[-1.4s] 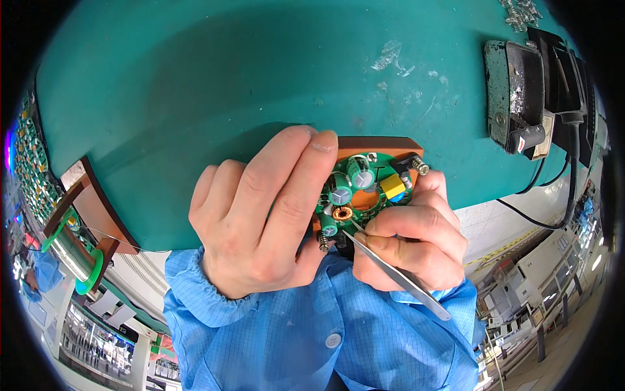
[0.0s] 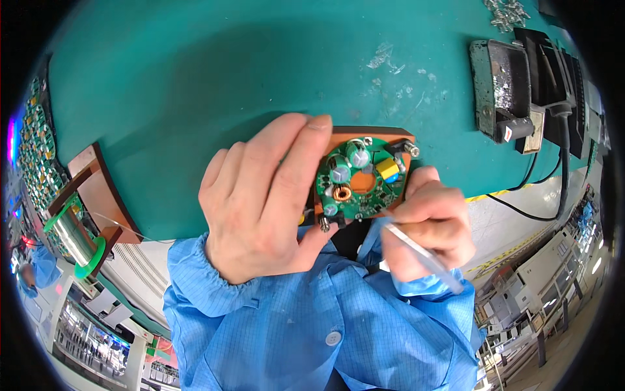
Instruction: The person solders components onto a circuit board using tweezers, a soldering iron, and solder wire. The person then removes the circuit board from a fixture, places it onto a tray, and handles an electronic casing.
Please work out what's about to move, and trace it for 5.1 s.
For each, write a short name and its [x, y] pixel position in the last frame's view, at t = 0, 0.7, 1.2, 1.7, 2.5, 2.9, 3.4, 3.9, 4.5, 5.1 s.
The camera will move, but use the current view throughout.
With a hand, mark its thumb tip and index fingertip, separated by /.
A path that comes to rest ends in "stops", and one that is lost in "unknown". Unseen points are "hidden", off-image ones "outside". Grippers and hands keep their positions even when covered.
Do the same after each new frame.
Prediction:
metal tweezers: [422, 254] [498, 237] [470, 239] [444, 290] [430, 285] [422, 84] stops
black-handled soldering iron: [564, 128] [564, 128] [564, 128] [564, 128] [564, 128] [564, 128] [557, 129] [501, 214] [490, 246] [425, 283]
thin silver solder wire: [132, 231] [132, 231] [132, 231] [132, 231] [132, 231] [132, 231] [167, 243] [192, 338] [170, 312] [180, 262]
small component tape strip: hidden [210, 137] [217, 126] [320, 262] hidden hidden hidden hidden hidden hidden
left hand: [316, 203]/[314, 126] [199, 139]/[203, 110] [207, 137]/[204, 124] [290, 266]/[307, 232] [335, 281]/[337, 257] [263, 246]/[254, 221] [259, 252]/[254, 247] [336, 301]/[345, 287] [351, 282]/[346, 281] [331, 253]/[327, 250]
right hand: [369, 224]/[403, 229] [487, 226]/[461, 189] [435, 240]/[455, 225] [406, 294]/[436, 285] [393, 288]/[408, 286] [461, 128]/[477, 91] [575, 159]/[562, 123] [483, 284]/[513, 226] [442, 295]/[506, 280] [420, 338]/[440, 300]

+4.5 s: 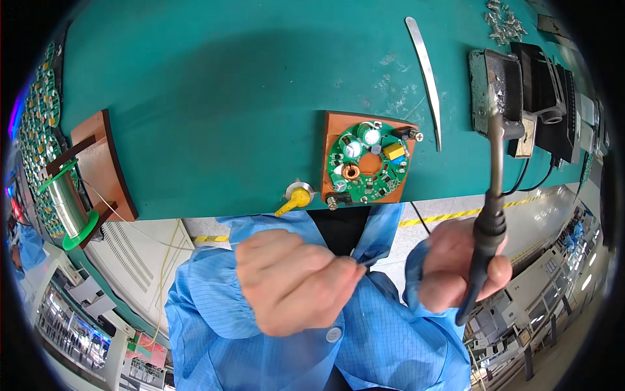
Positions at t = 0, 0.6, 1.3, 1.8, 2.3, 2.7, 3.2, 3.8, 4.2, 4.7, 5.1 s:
black-handled soldering iron: [489, 227] [430, 261] [415, 258] [414, 258] [422, 257] [415, 256] [423, 260] [416, 255] [425, 257] stops
thin silver solder wire: [181, 247] [191, 220] [191, 212] stops
left hand: [352, 267]/[349, 263] [334, 234]/[334, 226] [325, 213]/[333, 202] [322, 211]/[336, 199] [325, 213]/[336, 201] [327, 211]/[338, 198] [333, 225]/[334, 209] [329, 211]/[342, 204] [334, 228]/[335, 212] stops
right hand: [443, 280]/[505, 263] [423, 324]/[441, 284] [407, 335]/[432, 285] [404, 334]/[432, 284] [415, 326]/[434, 282] [410, 323]/[429, 279] [412, 327]/[433, 284] [411, 324]/[429, 278] [422, 320]/[440, 280] [416, 321]/[433, 275] [419, 322]/[438, 275]

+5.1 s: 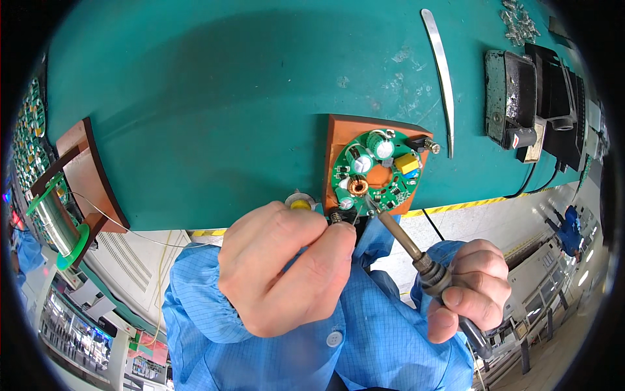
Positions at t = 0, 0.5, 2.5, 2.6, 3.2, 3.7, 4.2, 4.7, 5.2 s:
round green circuit board in brown fixture: [379, 175] [379, 175] [392, 208] [400, 223] [388, 249] [387, 246] [364, 178] [365, 170] [365, 170]
black-handled soldering iron: [434, 278] [431, 277] [508, 243] [513, 279] [493, 292] [488, 284] [480, 212] [566, 179] [564, 144]
thin silver solder wire: [180, 246] [180, 246] [172, 234] [168, 236] [155, 237] [155, 238] [160, 221] [147, 216] [147, 221]
left hand: [341, 239]/[341, 227] [338, 229]/[349, 221] [321, 238]/[303, 185] [328, 238]/[318, 183] [318, 269]/[307, 203] [317, 272]/[305, 201] [305, 197]/[295, 152] [225, 178]/[230, 152] [234, 184]/[221, 143]
right hand: [425, 339]/[447, 292] [423, 338]/[444, 291] [461, 281]/[487, 187] [488, 303]/[496, 237] [475, 314]/[473, 256] [460, 310]/[457, 247] [330, 219]/[459, 216] [574, 208]/[569, 186] [476, 166]/[496, 140]

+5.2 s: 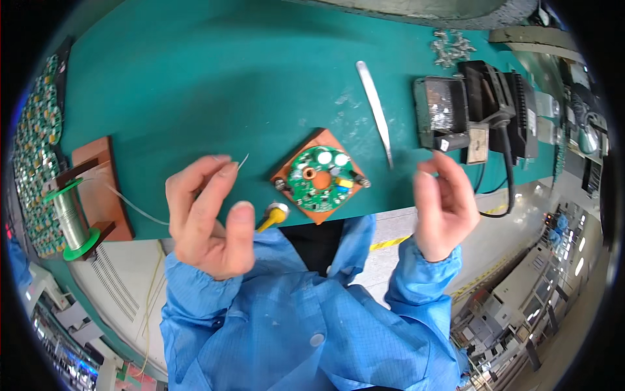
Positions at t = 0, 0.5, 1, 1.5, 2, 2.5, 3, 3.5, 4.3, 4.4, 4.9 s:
metal tweezers: [377, 111] [377, 111] [382, 269] [427, 233] [358, 224] [371, 208] [357, 212] [371, 222] [375, 206] stops
thin silver solder wire: [161, 222] [189, 228] stops
left hand: [236, 190]/[229, 162] [333, 289]/[339, 277] [353, 285]/[339, 268] [306, 299]/[294, 281] [290, 233]/[271, 219] [301, 231]/[279, 217] stops
right hand: [421, 175]/[435, 151] [412, 143]/[404, 103] [355, 288]/[372, 273] [456, 252]/[446, 244] [340, 236]/[370, 227] [344, 232]/[408, 237] [326, 222]/[368, 215] [328, 230]/[361, 225] [324, 211]/[357, 204] [330, 208]/[359, 200] [333, 206]/[362, 200]

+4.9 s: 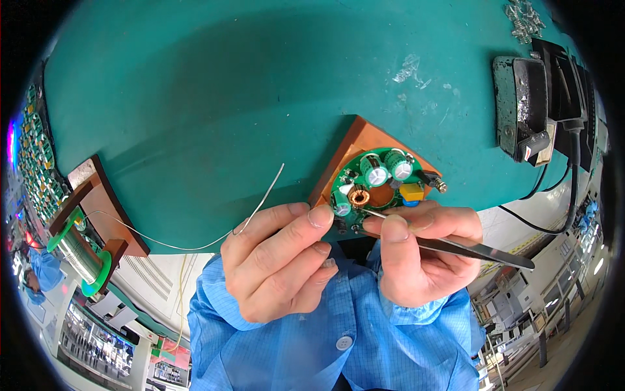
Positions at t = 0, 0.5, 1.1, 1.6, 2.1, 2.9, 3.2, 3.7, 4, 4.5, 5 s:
left hand: [337, 254]/[316, 239] [335, 254]/[315, 240] [330, 246]/[313, 234] stops

